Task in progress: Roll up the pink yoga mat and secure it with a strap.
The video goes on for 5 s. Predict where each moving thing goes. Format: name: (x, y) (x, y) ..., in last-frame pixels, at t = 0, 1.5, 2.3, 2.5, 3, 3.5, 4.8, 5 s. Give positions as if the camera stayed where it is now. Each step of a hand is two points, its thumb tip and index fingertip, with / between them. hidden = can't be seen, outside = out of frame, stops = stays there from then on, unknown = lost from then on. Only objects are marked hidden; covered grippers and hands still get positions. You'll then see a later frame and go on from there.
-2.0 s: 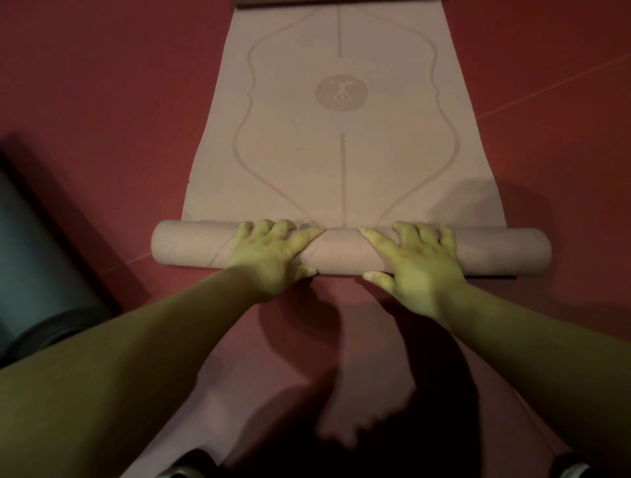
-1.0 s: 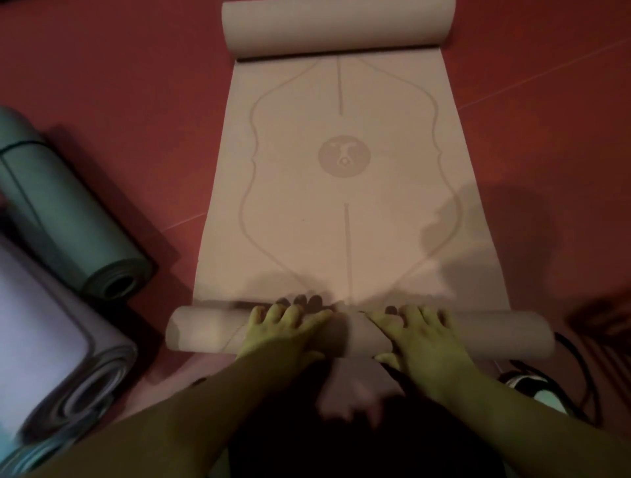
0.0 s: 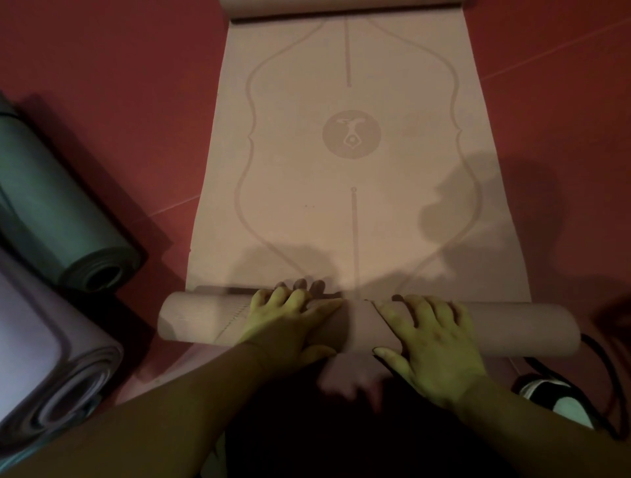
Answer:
pink yoga mat: (354, 175) (355, 163) (356, 156) (356, 154) (355, 147) (355, 144) (354, 133) (354, 130)
left hand: (333, 347)/(332, 297) (326, 318)/(326, 269) (326, 305)/(324, 259) (327, 298)/(319, 254) (326, 290)/(315, 248) (326, 291)/(313, 243) (324, 264)/(313, 225) (326, 263)/(315, 219)
right hand: (379, 349)/(385, 306) (380, 313)/(390, 282) (383, 305)/(403, 265) (383, 295)/(402, 260) (385, 296)/(401, 256) (389, 286)/(406, 249) (390, 270)/(407, 242) (393, 260)/(407, 226)

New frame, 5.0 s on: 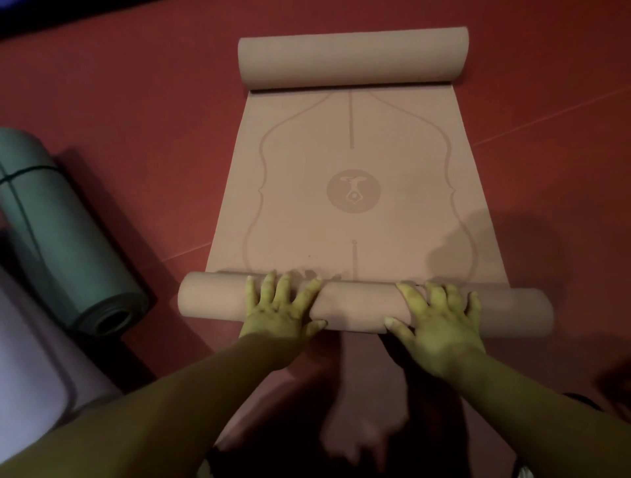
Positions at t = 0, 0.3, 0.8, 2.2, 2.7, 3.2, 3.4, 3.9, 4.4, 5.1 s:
pink yoga mat: (354, 194) (354, 193) (354, 191) (353, 184) (352, 180) (353, 178) (353, 177) (352, 174) (352, 171) (351, 167)
left hand: (326, 316)/(316, 273) (322, 312)/(317, 272) (324, 312)/(320, 272) (323, 299)/(318, 256) (322, 285)/(317, 248) (321, 283)/(316, 244) (320, 278)/(317, 240) (320, 274)/(314, 236) (322, 267)/(318, 224) (327, 266)/(325, 222)
right hand: (391, 316)/(404, 281) (390, 311)/(402, 274) (388, 306)/(402, 276) (386, 293)/(400, 262) (386, 290)/(400, 259) (386, 286)/(400, 252) (384, 284)/(400, 253) (385, 270)/(398, 241) (386, 270)/(399, 236) (384, 266)/(393, 231)

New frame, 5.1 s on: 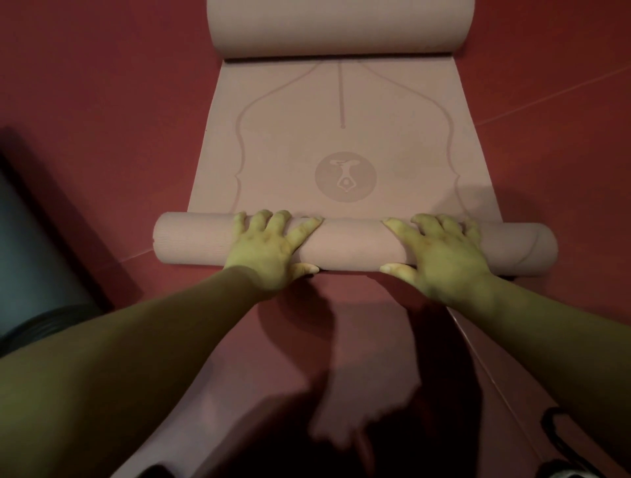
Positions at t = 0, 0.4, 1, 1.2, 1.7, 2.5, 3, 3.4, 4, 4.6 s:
pink yoga mat: (345, 146) (348, 171) (345, 246) (342, 261) (340, 255) (340, 250) (340, 247) (340, 243) (339, 237) (338, 229)
left hand: (318, 266)/(314, 213) (309, 306)/(302, 254) (305, 433)/(300, 361) (305, 459)/(299, 386) (311, 445)/(302, 368) (313, 428)/(307, 349) (316, 420)/(303, 347) (318, 414)/(299, 342) (318, 392)/(299, 322) (314, 383)/(299, 316)
right hand: (385, 265)/(393, 223) (390, 307)/(403, 257) (401, 430)/(408, 365) (401, 461)/(403, 387) (380, 442)/(395, 381) (375, 422)/(392, 349) (372, 422)/(394, 348) (371, 405)/(394, 336) (374, 398)/(402, 330) (376, 381)/(398, 314)

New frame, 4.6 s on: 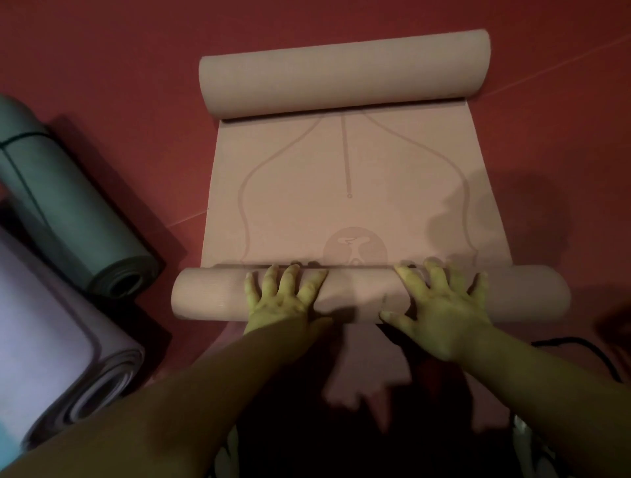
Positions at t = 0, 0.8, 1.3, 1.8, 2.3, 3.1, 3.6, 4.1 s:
pink yoga mat: (351, 190) (350, 186) (351, 183) (350, 181) (350, 179) (350, 173) (349, 171) (349, 168)
left hand: (332, 314)/(320, 263) (335, 303)/(322, 254) (334, 293)/(323, 245) (336, 290)/(320, 244) (333, 291)/(321, 243) (331, 274)/(322, 228) (332, 269)/(322, 225) (334, 266)/(324, 223)
right hand: (382, 309)/(402, 261) (387, 297)/(402, 255) (387, 297)/(403, 258) (387, 298)/(405, 261) (386, 288)/(405, 248) (386, 277)/(397, 235) (383, 273)/(397, 230) (382, 262)/(395, 224)

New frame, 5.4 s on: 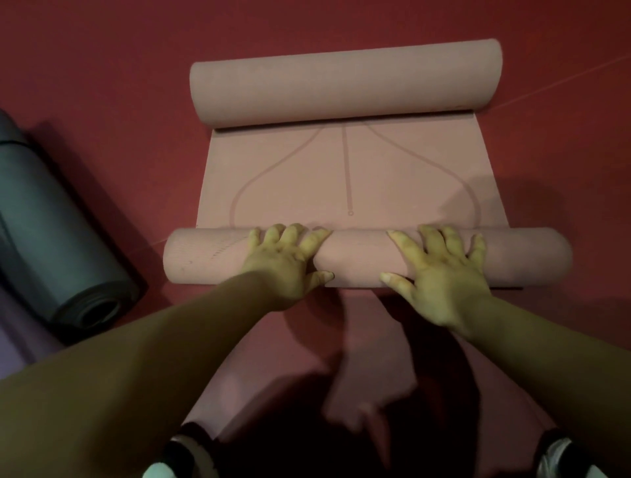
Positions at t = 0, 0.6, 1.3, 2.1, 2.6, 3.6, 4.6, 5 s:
pink yoga mat: (351, 175) (353, 171) (353, 168) (353, 164) (359, 236) (352, 281) (353, 270) (352, 267)
left hand: (332, 270)/(325, 224) (327, 270)/(326, 222) (333, 266)/(327, 213) (336, 257)/(325, 207) (335, 348)/(326, 283) (332, 400)/(317, 335) (323, 369)/(309, 322) (326, 351)/(313, 313)
right hand: (385, 273)/(396, 230) (383, 277)/(396, 233) (384, 256)/(395, 211) (386, 251)/(391, 207) (394, 352)/(400, 299) (386, 397)/(399, 345) (382, 365)/(399, 327) (382, 358)/(402, 322)

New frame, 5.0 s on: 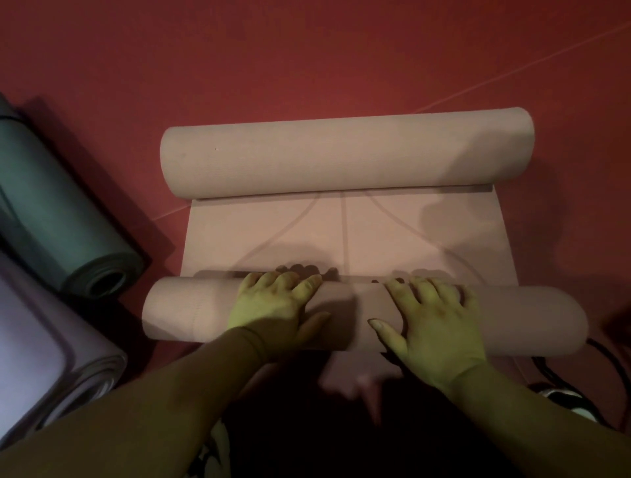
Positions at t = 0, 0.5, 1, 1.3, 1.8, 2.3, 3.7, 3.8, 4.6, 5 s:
pink yoga mat: (349, 237) (349, 235) (349, 231) (348, 229) (347, 224) (346, 221) (346, 207) (346, 205) (347, 197) (348, 194)
left hand: (324, 315)/(312, 282) (325, 322)/(307, 281) (328, 303)/(313, 263) (328, 314)/(308, 270) (332, 291)/(313, 254) (335, 296)/(313, 252) (327, 275)/(313, 231) (327, 272)/(313, 229) (327, 256)/(319, 211) (327, 257)/(321, 205)
right hand: (377, 320)/(396, 288) (376, 312)/(393, 284) (377, 309)/(396, 276) (377, 303)/(396, 273) (379, 294)/(398, 264) (379, 279)/(395, 255) (377, 260)/(394, 234) (377, 258)/(395, 231) (374, 251)/(395, 215) (374, 248)/(396, 212)

